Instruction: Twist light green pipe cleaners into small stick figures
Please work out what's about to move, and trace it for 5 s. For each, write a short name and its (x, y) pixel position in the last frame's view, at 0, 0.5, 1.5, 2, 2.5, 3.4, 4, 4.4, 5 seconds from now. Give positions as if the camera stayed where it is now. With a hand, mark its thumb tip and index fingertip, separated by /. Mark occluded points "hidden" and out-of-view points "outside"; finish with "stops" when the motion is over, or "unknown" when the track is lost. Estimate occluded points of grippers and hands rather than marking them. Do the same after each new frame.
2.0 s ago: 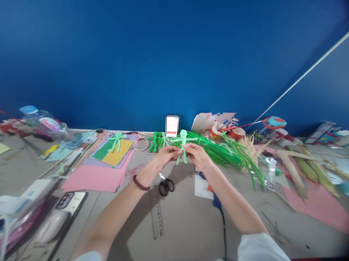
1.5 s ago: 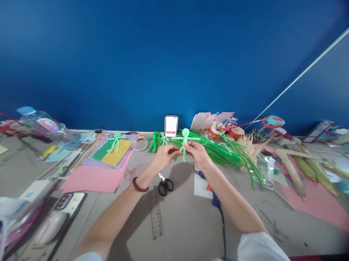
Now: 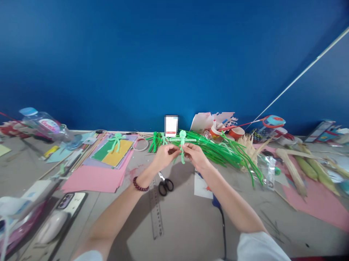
light green pipe cleaner stick figure: (182, 146) (181, 146) (181, 152) (181, 152) (180, 155) stops
left hand: (182, 152)/(181, 153) (181, 149)/(179, 148) (177, 145)/(176, 139) (176, 148)/(178, 143) (175, 154)/(179, 150) (174, 156)/(177, 153) (174, 155)/(177, 155) (174, 156)/(179, 149) (174, 152)/(176, 151)
right hand: (181, 146)/(183, 149) (182, 146)/(182, 149) (179, 148)/(179, 153) (179, 149)/(178, 155) (178, 154)/(180, 160) (178, 156)/(181, 162) (178, 155)/(181, 162) (178, 155)/(181, 161) (177, 154)/(178, 160)

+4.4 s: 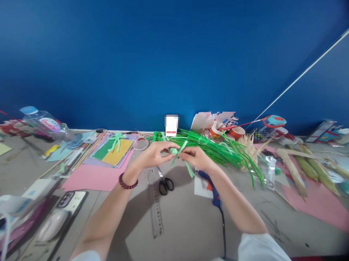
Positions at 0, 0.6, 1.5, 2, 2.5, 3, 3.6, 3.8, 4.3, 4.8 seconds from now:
light green pipe cleaner stick figure: (181, 155) (180, 154) (178, 154) (179, 150) (164, 139) (158, 135) (158, 135) (159, 134) (161, 134) (162, 135)
long light green pipe cleaner: hidden hidden hidden hidden hidden hidden (188, 125) (192, 121) (184, 134) (196, 138)
left hand: (174, 155)/(180, 149) (175, 152)/(176, 151) (173, 143)/(176, 141) (178, 155)/(182, 149) (167, 142)/(169, 142) (162, 138)/(164, 134) (161, 136)/(162, 133) (162, 136)/(163, 133) (165, 139)/(164, 137) (166, 139)/(166, 138)
right hand: (179, 154)/(181, 161) (178, 153)/(178, 159) (178, 152)/(177, 156) (180, 146)/(180, 150) (184, 138)/(181, 138) (183, 138)/(181, 138) (187, 122)/(186, 123) (191, 115)/(186, 114) (186, 135)/(182, 136) (197, 138)/(191, 136)

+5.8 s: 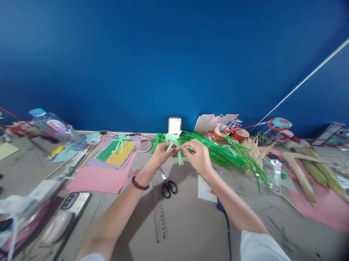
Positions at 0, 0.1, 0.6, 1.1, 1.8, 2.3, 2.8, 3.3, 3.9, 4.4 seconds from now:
light green pipe cleaner stick figure: (175, 144) (175, 144) (173, 146) (174, 146) (175, 151) (179, 143) (181, 144) (183, 142) (183, 143) (184, 145)
long light green pipe cleaner: (190, 150) (190, 151) (190, 152) (191, 151) (193, 151) (191, 153) (194, 162) (198, 172) (199, 173) (202, 175)
left hand: (182, 149)/(178, 150) (182, 150)/(178, 151) (181, 148)/(178, 145) (183, 151)/(178, 148) (183, 152)/(184, 145) (178, 146)/(180, 151) (181, 148)/(180, 147) (180, 145)/(182, 146) (181, 147)/(183, 145) (181, 147)/(182, 148)

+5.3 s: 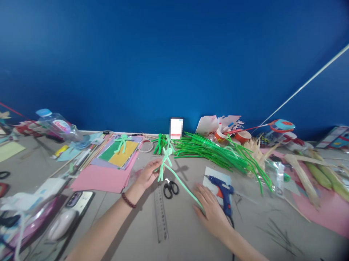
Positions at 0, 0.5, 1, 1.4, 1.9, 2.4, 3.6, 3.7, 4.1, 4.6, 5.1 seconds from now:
light green pipe cleaner stick figure: (165, 159) (165, 160) (159, 156) (156, 152) (174, 155) (181, 163) stops
long light green pipe cleaner: (185, 187) (191, 192) (184, 183) (173, 185) (201, 188) (201, 206) (195, 208) (198, 211) (199, 207) (197, 203) (197, 210)
blue hot glue gun: (224, 191) (251, 198) (254, 198) stops
white paper sheet: (216, 185) (238, 192) (241, 193) stops
black-handled scissors: (169, 185) (169, 185) (169, 185) (159, 187) (154, 180) stops
left hand: (162, 163)/(162, 162) (163, 164)/(163, 163) (158, 158)/(157, 160) (156, 154)/(155, 156) (172, 158)/(172, 158) (178, 166)/(180, 165) (179, 167)/(177, 167) (178, 167)/(177, 167) (177, 166)/(177, 163) (178, 167)/(177, 167) (176, 168)/(177, 168)
right hand: (196, 205)/(192, 191) (221, 215)/(215, 197) (203, 199)/(195, 189) (162, 208)/(156, 190) (183, 158)/(178, 161) (180, 166)/(181, 167) (181, 165)/(181, 168) (180, 165)/(182, 169) (180, 167)/(180, 168) (179, 168)/(180, 169) (181, 168)/(183, 169)

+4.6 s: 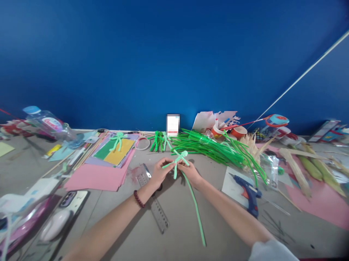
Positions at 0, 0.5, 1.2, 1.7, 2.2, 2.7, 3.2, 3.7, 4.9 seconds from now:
long light green pipe cleaner: (194, 199) (194, 205) (191, 208) (189, 209) (189, 209) (187, 208) (187, 210) (185, 206) (187, 203)

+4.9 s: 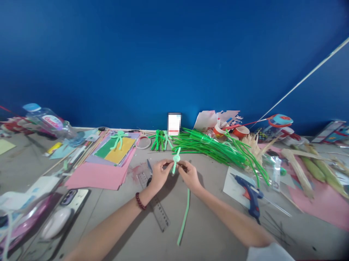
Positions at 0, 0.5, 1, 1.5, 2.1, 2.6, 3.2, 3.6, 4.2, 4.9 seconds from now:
right hand: (178, 167)/(175, 164) (178, 167)/(176, 167) (179, 166)/(177, 165) (180, 167)/(177, 167) (181, 168)/(179, 170) (179, 169)/(177, 172) (179, 166)/(177, 167) stops

